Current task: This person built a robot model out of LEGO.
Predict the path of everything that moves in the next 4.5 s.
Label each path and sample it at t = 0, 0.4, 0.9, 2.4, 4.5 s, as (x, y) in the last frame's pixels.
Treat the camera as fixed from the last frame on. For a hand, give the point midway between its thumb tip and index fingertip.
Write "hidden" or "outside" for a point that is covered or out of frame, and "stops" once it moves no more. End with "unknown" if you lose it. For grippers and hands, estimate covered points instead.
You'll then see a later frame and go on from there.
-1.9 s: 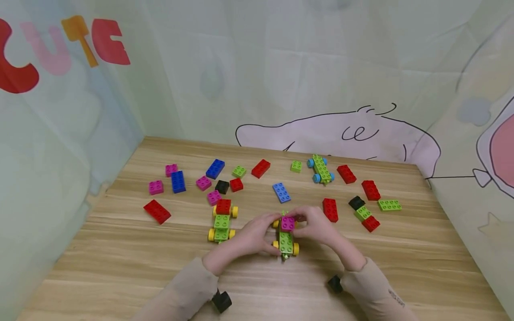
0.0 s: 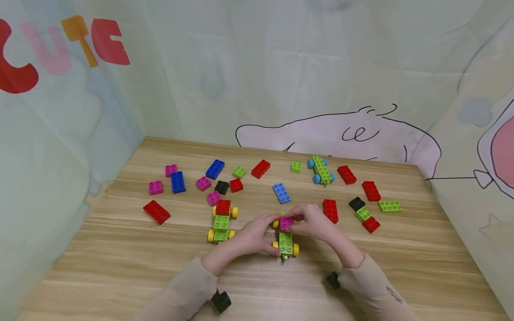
right hand: (275, 222) (275, 222) (275, 223) (284, 213) (381, 205)

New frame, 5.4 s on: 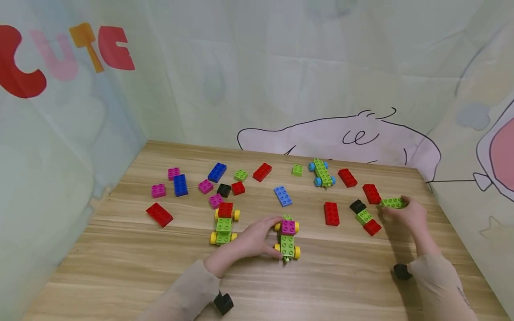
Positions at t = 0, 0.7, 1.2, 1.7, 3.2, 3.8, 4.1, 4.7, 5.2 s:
lime green 2x4 plate: (393, 203) (354, 182) (320, 191) (301, 210) (291, 230) stops
right hand: (382, 202) (342, 182) (309, 191) (291, 208) (280, 229) stops

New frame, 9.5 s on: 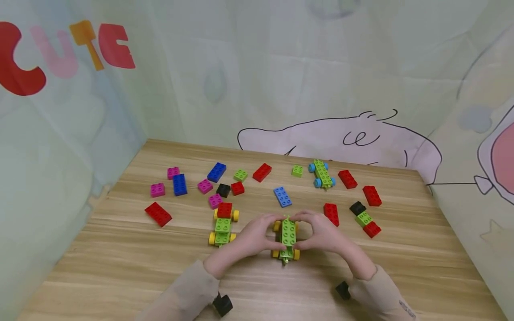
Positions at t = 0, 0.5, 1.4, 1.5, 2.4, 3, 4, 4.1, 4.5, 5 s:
small red square brick: (238, 188) (238, 188) (238, 188) (238, 188) (238, 188) (238, 188) (237, 187) (237, 188) (239, 183) (248, 174)
left hand: (277, 229) (278, 229) (260, 194) (254, 188) (226, 177) (227, 184) (228, 187) (228, 187) (229, 182) (238, 174)

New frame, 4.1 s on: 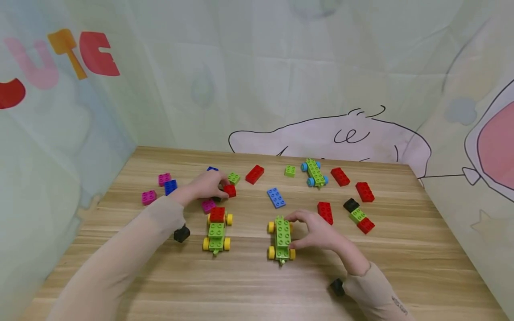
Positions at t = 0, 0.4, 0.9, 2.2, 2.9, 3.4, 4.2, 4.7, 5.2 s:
small red square brick: (230, 191) (231, 187) (239, 177) (277, 212) (282, 214) (284, 218) stops
left hand: (221, 191) (222, 186) (230, 177) (267, 212) (272, 214) (273, 217) stops

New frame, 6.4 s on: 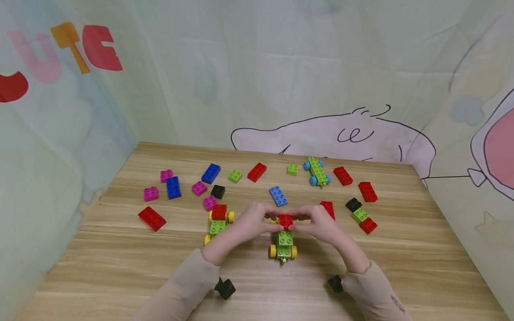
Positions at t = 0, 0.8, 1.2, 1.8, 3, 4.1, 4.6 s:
lime green 2x4 plate: (285, 235) (285, 235) (285, 235) (285, 235) (285, 235) (312, 225) (313, 225)
small red square brick: (286, 220) (286, 221) (286, 220) (285, 221) (285, 221) (313, 212) (313, 212)
green car base with yellow wheels: (284, 246) (284, 246) (284, 246) (284, 246) (284, 246) (309, 236) (309, 236)
right hand: (277, 220) (277, 220) (277, 221) (277, 221) (274, 221) (302, 211) (303, 211)

